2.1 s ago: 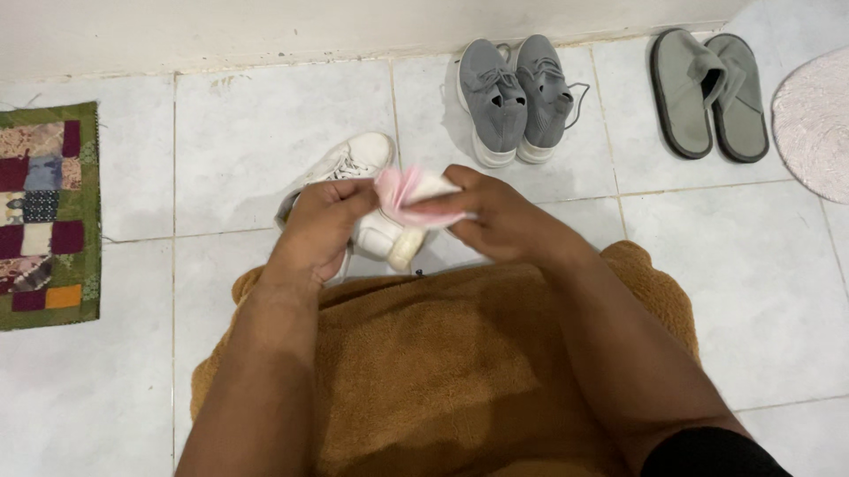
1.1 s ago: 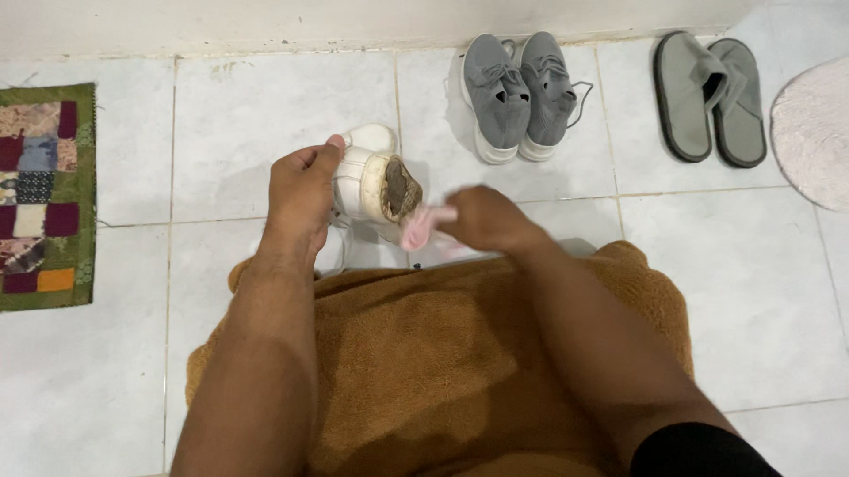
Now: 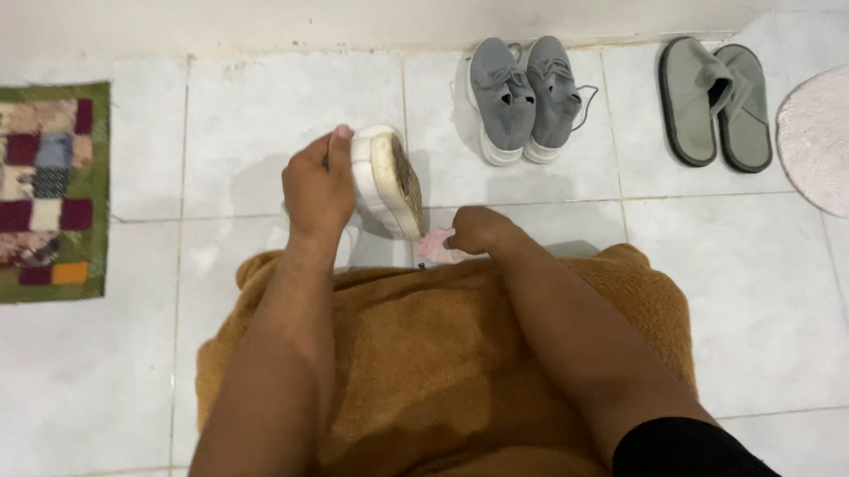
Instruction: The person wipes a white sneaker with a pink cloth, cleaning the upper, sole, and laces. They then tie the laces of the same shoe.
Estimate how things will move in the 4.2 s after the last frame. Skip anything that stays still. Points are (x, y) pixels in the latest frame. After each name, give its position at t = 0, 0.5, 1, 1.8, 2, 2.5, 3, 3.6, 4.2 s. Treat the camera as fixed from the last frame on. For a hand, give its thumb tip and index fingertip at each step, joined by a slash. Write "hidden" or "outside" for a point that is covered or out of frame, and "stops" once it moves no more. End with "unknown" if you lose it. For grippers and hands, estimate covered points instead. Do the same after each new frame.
white sneaker: (385, 182) (392, 182) (391, 182) (389, 182) (389, 183) (391, 185) (397, 174) (402, 171) (406, 174)
pink and white cloth: (439, 246) (441, 154) (439, 159) (518, 119) (434, 214) (449, 152) (463, 152) (451, 116) (422, 135)
left hand: (342, 128)/(346, 134) (349, 130)/(345, 125) (359, 131)/(362, 130) (343, 132)/(347, 144) (346, 133)/(348, 144) (348, 136)/(350, 147) (412, 173)/(360, 127) (415, 182)/(364, 123) (426, 186)/(379, 127)
right hand: (446, 244)/(457, 229) (454, 174)/(456, 168) (441, 191)/(448, 179) (490, 153)/(513, 133) (454, 228)/(449, 201) (457, 169)/(473, 139) (460, 178)/(472, 163) (458, 158)/(454, 126) (456, 166)/(437, 129)

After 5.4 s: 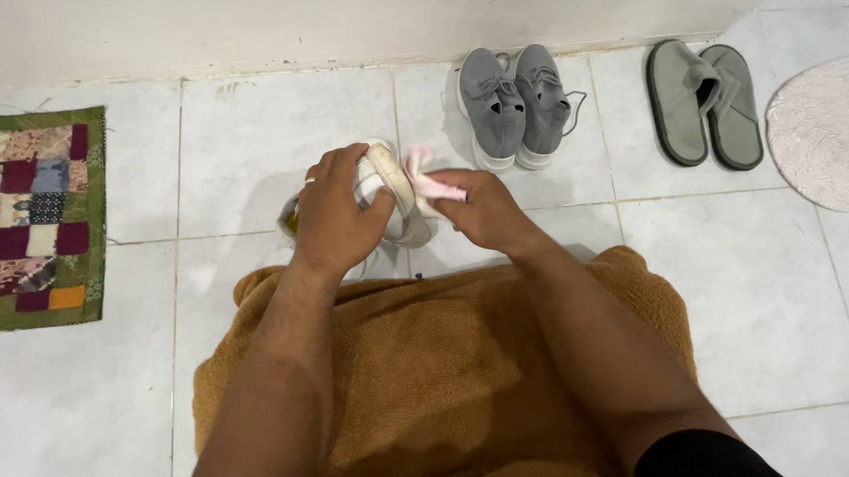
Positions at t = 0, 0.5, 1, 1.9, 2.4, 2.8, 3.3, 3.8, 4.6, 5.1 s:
white sneaker: (389, 193) (389, 200) (383, 195) (405, 152) (409, 159) (407, 162) (402, 165) (402, 164) (381, 196) (384, 189)
pink and white cloth: (428, 183) (476, 169) (465, 185) (770, 92) (486, 106) (474, 116) (490, 113) (490, 141) (433, 171) (415, 172)
left hand: (385, 193)/(362, 147) (411, 213)/(359, 158) (381, 238)/(353, 167) (415, 198)/(383, 135) (412, 205)/(381, 141) (413, 209)/(384, 144) (411, 205)/(382, 143) (407, 204)/(373, 139) (382, 185)/(334, 158) (380, 177)/(333, 160)
right hand: (441, 187)/(440, 160) (472, 161)/(480, 156) (477, 189)/(482, 182) (758, 98)/(837, 94) (498, 132)/(498, 109) (481, 145)/(473, 129) (498, 139)/(498, 120) (496, 158)/(496, 153) (432, 194)/(434, 183) (437, 205)/(416, 177)

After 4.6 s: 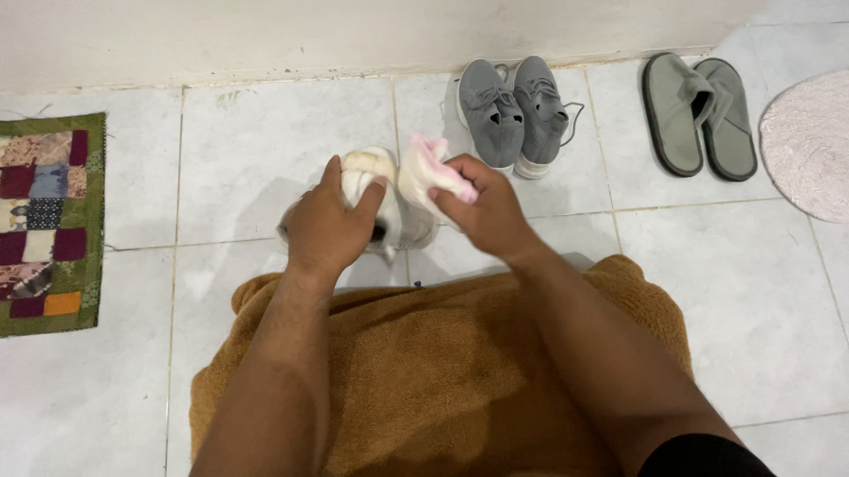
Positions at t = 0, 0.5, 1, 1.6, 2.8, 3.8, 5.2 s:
white sneaker: (379, 199) (382, 192) (394, 199) (394, 205) (399, 206) (389, 201) (415, 214)
pink and white cloth: (431, 175) (413, 176) (392, 172) (390, 193) (408, 189) (429, 193) (516, 208)
left hand: (380, 188)/(332, 161) (379, 180)/(331, 162) (393, 182)/(357, 156) (366, 183)/(354, 161) (424, 216)/(359, 182) (423, 213)/(340, 168) (403, 240)/(383, 215)
right hand: (431, 197)/(432, 186) (436, 208)/(414, 181) (431, 204)/(408, 176) (437, 202)/(399, 198) (449, 202)/(423, 180) (436, 217)/(426, 197) (428, 248)/(435, 214)

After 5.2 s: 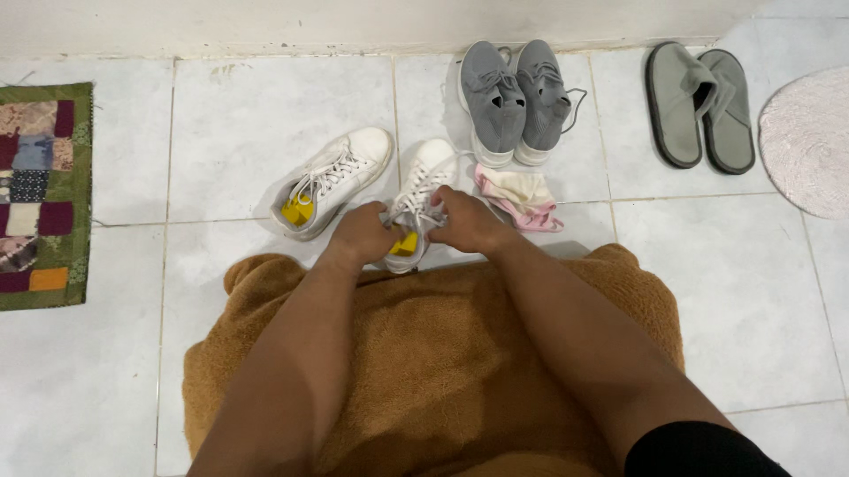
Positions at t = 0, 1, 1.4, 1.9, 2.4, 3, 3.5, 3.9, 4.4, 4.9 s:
left hand: (404, 231)/(384, 206) (386, 194)/(377, 164) (360, 229)/(335, 181) (417, 230)/(424, 217) (421, 224)/(417, 213) (354, 175)/(362, 170) (403, 220)/(399, 191) (427, 226)/(424, 216) (351, 200)/(356, 185) (420, 239)/(398, 212)
right hand: (430, 240)/(436, 205) (429, 238)/(446, 222) (445, 228)/(449, 203) (435, 228)/(446, 201) (439, 228)/(440, 205) (439, 226)/(440, 205) (443, 220)/(447, 208) (441, 215)/(449, 211) (444, 219)/(430, 197) (430, 224)/(418, 204)

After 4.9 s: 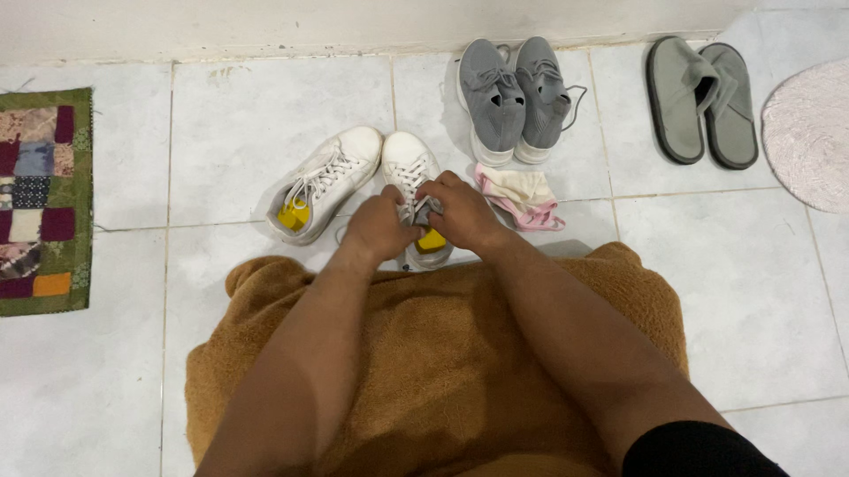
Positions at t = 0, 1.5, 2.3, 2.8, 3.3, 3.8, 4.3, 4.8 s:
white sneaker: (415, 196) (425, 216) (427, 210) (429, 209) (433, 210) (429, 212) stops
left hand: (421, 233)/(399, 206) (412, 220)/(415, 217) (408, 205)/(402, 202) stops
right hand: (431, 219)/(419, 198) (425, 215)/(429, 211) (417, 216)/(423, 210) (428, 225)/(438, 224) (450, 237)/(462, 231) (432, 214)/(442, 212) (426, 216)/(436, 210) (440, 228)/(444, 224)

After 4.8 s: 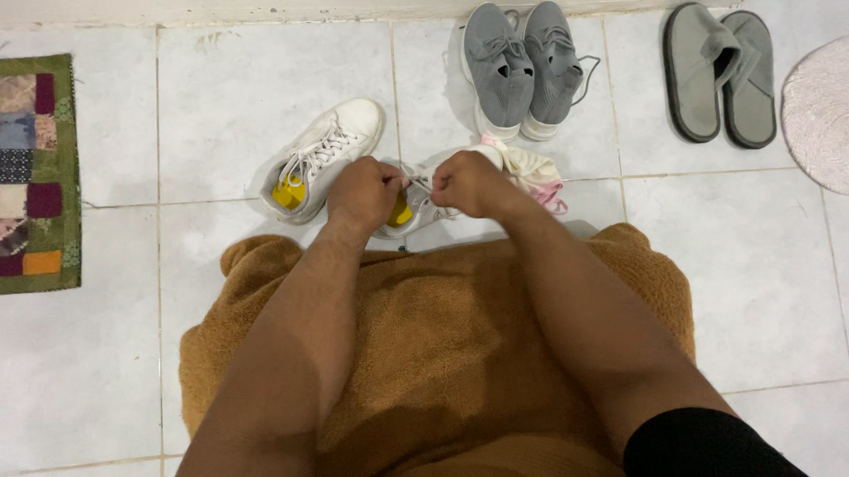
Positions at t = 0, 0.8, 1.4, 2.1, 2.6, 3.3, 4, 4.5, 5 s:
left hand: (405, 180)/(400, 181) (396, 176)/(397, 180) (406, 182)/(404, 179) (402, 179)/(404, 180) (401, 183)/(402, 182) (376, 145)/(372, 94) (397, 177)/(404, 175) stops
right hand: (437, 204)/(440, 200) (433, 192)/(436, 188) (423, 189)/(423, 180) (430, 200)/(436, 195) (405, 196)/(415, 194) (409, 199)/(411, 183) (415, 181)/(417, 185) (423, 190)/(432, 188) (422, 216)/(423, 216)

